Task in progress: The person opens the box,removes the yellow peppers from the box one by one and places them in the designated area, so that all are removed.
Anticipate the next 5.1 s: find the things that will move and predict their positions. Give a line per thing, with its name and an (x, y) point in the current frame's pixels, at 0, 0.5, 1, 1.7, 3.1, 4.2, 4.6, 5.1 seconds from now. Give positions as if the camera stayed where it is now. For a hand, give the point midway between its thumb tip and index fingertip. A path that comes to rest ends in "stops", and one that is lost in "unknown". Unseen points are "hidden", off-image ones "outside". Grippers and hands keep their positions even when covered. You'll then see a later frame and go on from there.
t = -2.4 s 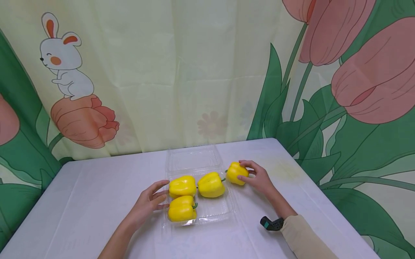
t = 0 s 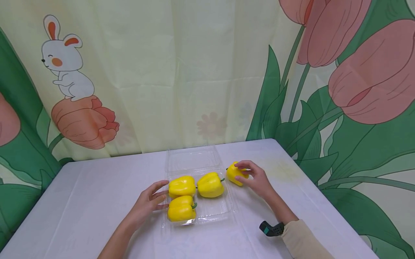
right hand: (238, 171) (233, 172) (229, 174) (224, 176) (217, 180) (214, 183) stops

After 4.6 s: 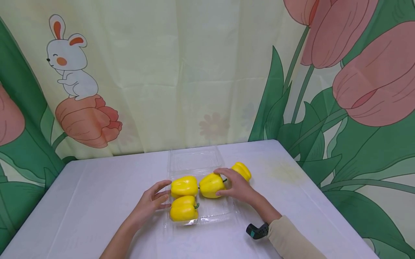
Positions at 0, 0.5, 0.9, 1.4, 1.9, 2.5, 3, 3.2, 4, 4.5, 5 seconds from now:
yellow bell pepper: (213, 186) (212, 186) (213, 185) (213, 183) (214, 183) (215, 181) (216, 180) (218, 179) (222, 180) (225, 179) (228, 180)

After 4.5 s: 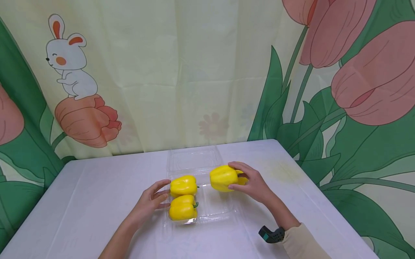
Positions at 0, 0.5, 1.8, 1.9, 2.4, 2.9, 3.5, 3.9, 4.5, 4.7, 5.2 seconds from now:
yellow bell pepper: (224, 178) (227, 179) (233, 181) (233, 182) (235, 182) (237, 182) (240, 183) (241, 183) (244, 185) stops
right hand: (230, 176) (234, 176) (240, 177) (240, 178) (242, 178) (244, 178) (247, 179) (248, 180) (251, 181) stops

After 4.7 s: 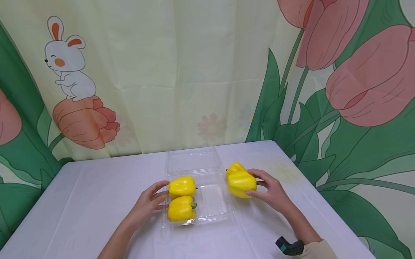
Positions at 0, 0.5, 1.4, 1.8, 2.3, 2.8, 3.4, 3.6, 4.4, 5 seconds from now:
yellow bell pepper: (242, 185) (244, 186) (247, 189) (246, 191) (246, 192) (244, 195) stops
right hand: (249, 182) (251, 183) (254, 185) (253, 188) (253, 189) (250, 191) (248, 192) (248, 193) (249, 191) (250, 187)

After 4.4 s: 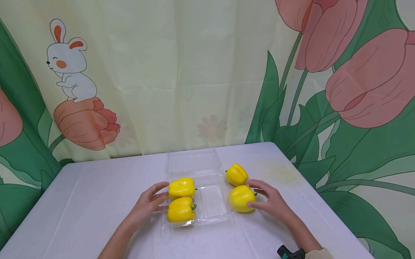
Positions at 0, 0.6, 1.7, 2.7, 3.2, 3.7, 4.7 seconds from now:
right hand: (249, 192) (250, 188) (242, 185) (236, 184) (234, 184) (232, 184) (227, 185)

